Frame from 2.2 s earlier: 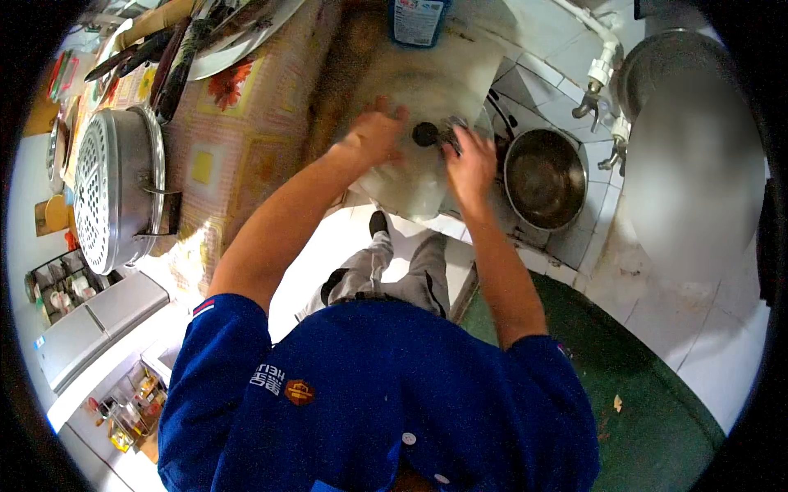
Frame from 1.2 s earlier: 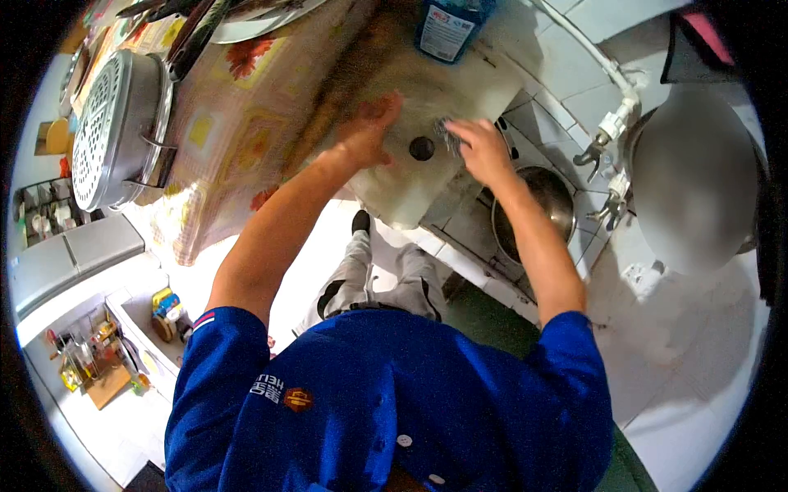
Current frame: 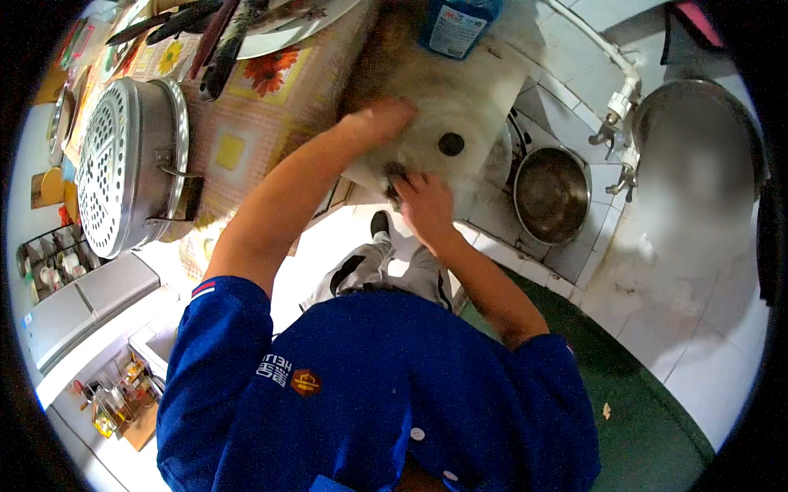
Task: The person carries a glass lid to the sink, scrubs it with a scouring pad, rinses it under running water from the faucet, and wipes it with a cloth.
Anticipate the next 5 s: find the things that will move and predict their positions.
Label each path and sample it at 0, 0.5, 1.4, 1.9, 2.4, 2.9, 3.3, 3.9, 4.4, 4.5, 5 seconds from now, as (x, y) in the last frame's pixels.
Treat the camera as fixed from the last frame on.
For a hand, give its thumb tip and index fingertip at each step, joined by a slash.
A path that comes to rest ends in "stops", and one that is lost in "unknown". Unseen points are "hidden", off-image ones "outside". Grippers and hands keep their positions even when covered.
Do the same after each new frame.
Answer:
glass lid with black knob: (448, 146) (451, 146) (446, 145) (456, 145) (498, 168) (547, 203) (565, 205) (567, 194) stops
steel wool scouring pad: (395, 182) (457, 201) (489, 61) (495, 64) stops
left hand: (393, 124)/(410, 117) (411, 155)/(418, 112) (407, 163)/(415, 109) (459, 159)/(456, 132) (497, 175)/(497, 159) (580, 207)/(592, 181) (535, 178)/(538, 174) (519, 176)/(527, 173) stops
right hand: (401, 194)/(392, 175) (452, 214)/(464, 193) (496, 73)/(513, 57) (511, 181)/(502, 183) (534, 195)/(521, 193) (588, 240)/(576, 239) (596, 232)/(585, 230) (625, 190)/(627, 193) (627, 195)/(631, 193) (627, 195)/(631, 193) (614, 214)/(625, 214)

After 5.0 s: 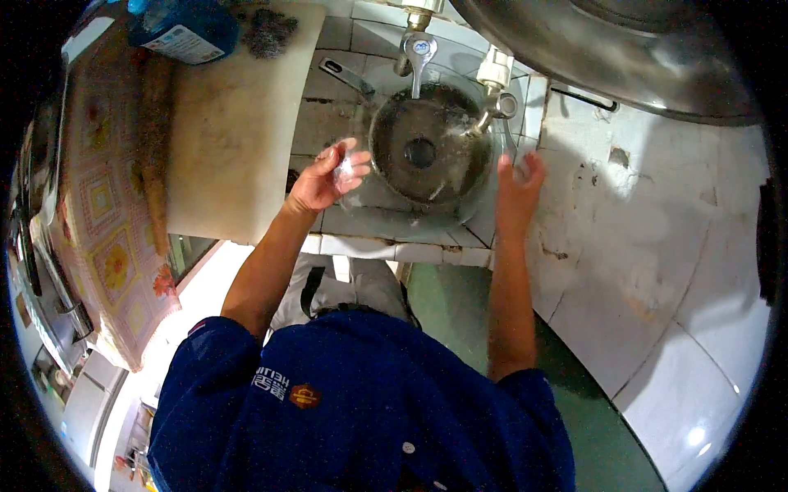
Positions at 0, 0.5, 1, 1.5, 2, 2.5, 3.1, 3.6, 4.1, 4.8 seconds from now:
glass lid with black knob: (419, 154) (422, 154) (430, 162) (426, 150) (419, 149) (396, 141) (407, 160) (426, 135) (435, 121) (423, 118)
left hand: (331, 155)/(352, 143) (365, 123)/(346, 115) (490, 166)/(502, 132) (454, 103)/(446, 70) (371, 98)/(375, 111) (332, 117)/(343, 126) (339, 116)/(353, 126) (389, 98)/(369, 79) (379, 121)/(343, 100) (344, 134)/(361, 112)
right hand: (503, 159)/(528, 152) (487, 194)/(474, 194) (476, 190)/(466, 189) (493, 181)/(481, 181) (501, 155)/(491, 158) (406, 96)/(417, 65) (481, 158)/(473, 159) (485, 164)/(476, 167) (490, 170)/(483, 179) (443, 158)/(473, 140)

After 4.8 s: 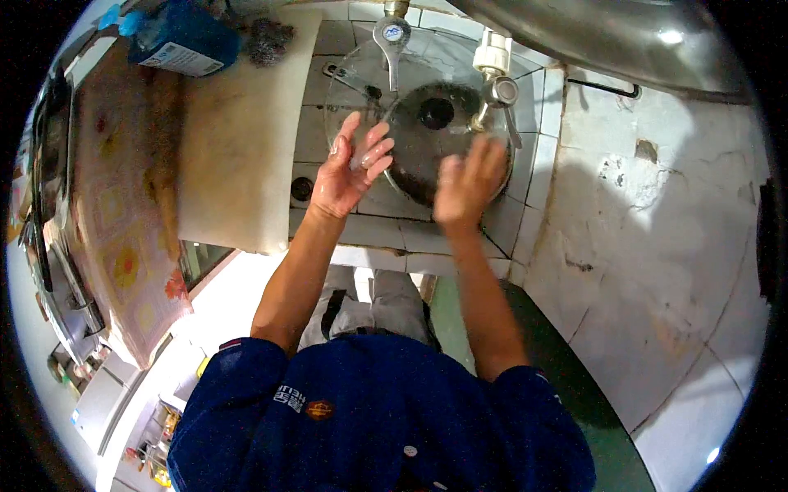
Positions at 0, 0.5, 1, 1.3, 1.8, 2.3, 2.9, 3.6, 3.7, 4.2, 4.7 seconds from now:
glass lid with black knob: (425, 117) (425, 114) (429, 138) (411, 142) (387, 163) (392, 171) (440, 160) (454, 149) (453, 149) (450, 140) (449, 123)
left hand: (339, 138)/(359, 115) (347, 149)/(363, 127) (340, 146)/(360, 128) (351, 150)/(368, 133) (352, 171)/(362, 152) (374, 196)/(380, 176) (449, 267)/(460, 225) (489, 187)/(519, 153) (487, 150)/(509, 113) (412, 105)/(416, 63) (430, 173)/(435, 119)
right hand: (451, 160)/(483, 139) (416, 165)/(438, 134) (483, 131)/(492, 132) (440, 162)/(460, 139) (428, 163)/(419, 149) (431, 155)/(396, 156) (468, 229)/(462, 183) (474, 231)/(473, 185) (472, 235)/(476, 187) (471, 230)/(481, 182) (470, 205)/(480, 163)

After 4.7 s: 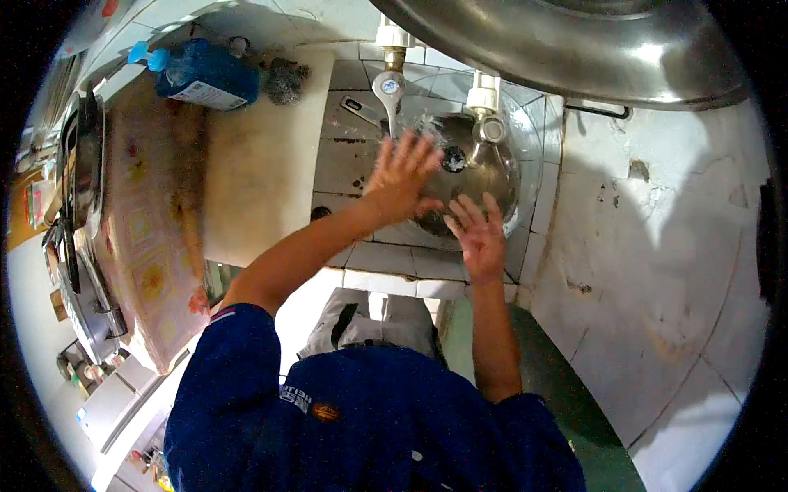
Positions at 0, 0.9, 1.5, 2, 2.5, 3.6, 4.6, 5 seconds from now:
glass lid with black knob: (453, 156) (421, 155) (435, 167) (452, 175) (454, 169) (439, 166) (423, 162) (422, 169)
left hand: (437, 204)/(440, 154) (372, 181)/(375, 163) (373, 182)/(384, 165) (398, 166)/(371, 137) (453, 193)/(439, 139) (490, 192)/(505, 155) (365, 188)/(374, 149) (357, 184)/(370, 157)
right hand: (473, 233)/(483, 193) (414, 205)/(443, 174) (494, 146)/(521, 131) (512, 193)/(505, 193) (505, 209)/(500, 205) (491, 214)/(488, 210) (471, 184)/(485, 185) (474, 128)/(475, 138)

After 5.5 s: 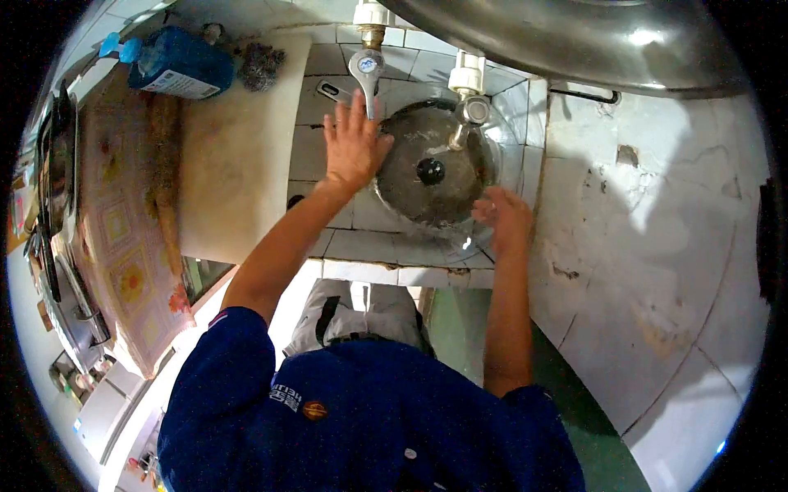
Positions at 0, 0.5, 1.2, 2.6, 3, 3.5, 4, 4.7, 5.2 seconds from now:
glass lid with black knob: (431, 171) (445, 157) (392, 148) (388, 176) (377, 174) (374, 160) (412, 171) (425, 174) (421, 165)
left hand: (388, 137)/(375, 101) (380, 144)/(358, 106) (336, 164)/(344, 141) (314, 163)/(327, 156) (313, 175)/(325, 167) (323, 165)/(331, 178) (358, 149)/(342, 153) (469, 154)/(488, 140) (359, 119)/(364, 127)
right hand: (494, 187)/(486, 192) (492, 197)/(485, 195) (394, 167)/(416, 136) (442, 231)/(439, 227) (433, 199)/(429, 205) (427, 121)/(443, 133) (475, 179)/(463, 177) (479, 194)/(468, 192) (510, 181)/(497, 181)

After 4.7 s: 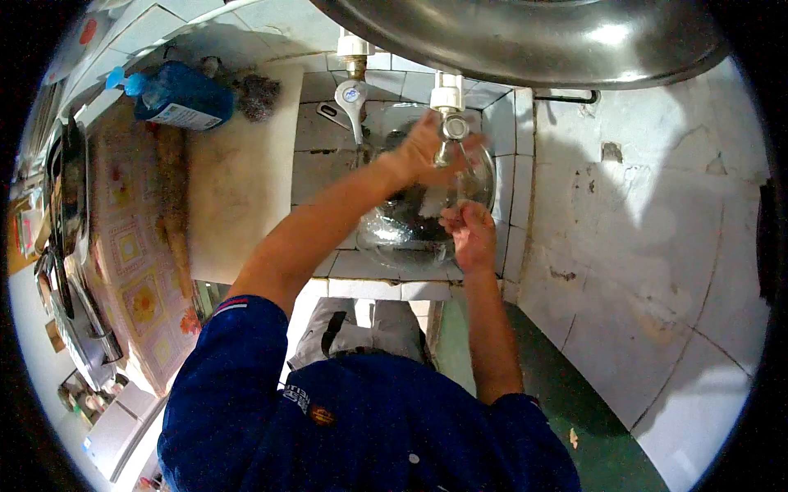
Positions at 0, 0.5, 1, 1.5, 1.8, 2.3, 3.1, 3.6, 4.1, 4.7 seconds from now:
glass lid with black knob: (419, 191) (415, 183) (403, 176) (400, 169) (394, 156) (388, 171) (327, 198) (305, 222) (274, 247) (242, 284)
left hand: (460, 169)/(477, 153) (353, 143)/(359, 150) (324, 171)/(345, 168) (325, 180)/(342, 174) (320, 181)/(337, 173) (318, 194)/(336, 184) (282, 225)/(295, 220) (254, 239)/(266, 234) (223, 267)/(238, 266) (192, 314)/(210, 323)
right hand: (472, 206)/(461, 205) (501, 191)/(489, 192) (475, 152)/(470, 151) (439, 213)/(450, 220) (420, 230)/(451, 199) (420, 199)/(438, 162) (377, 225)/(395, 198) (332, 228)/(355, 188) (308, 221)/(315, 212) (280, 241)/(288, 234)

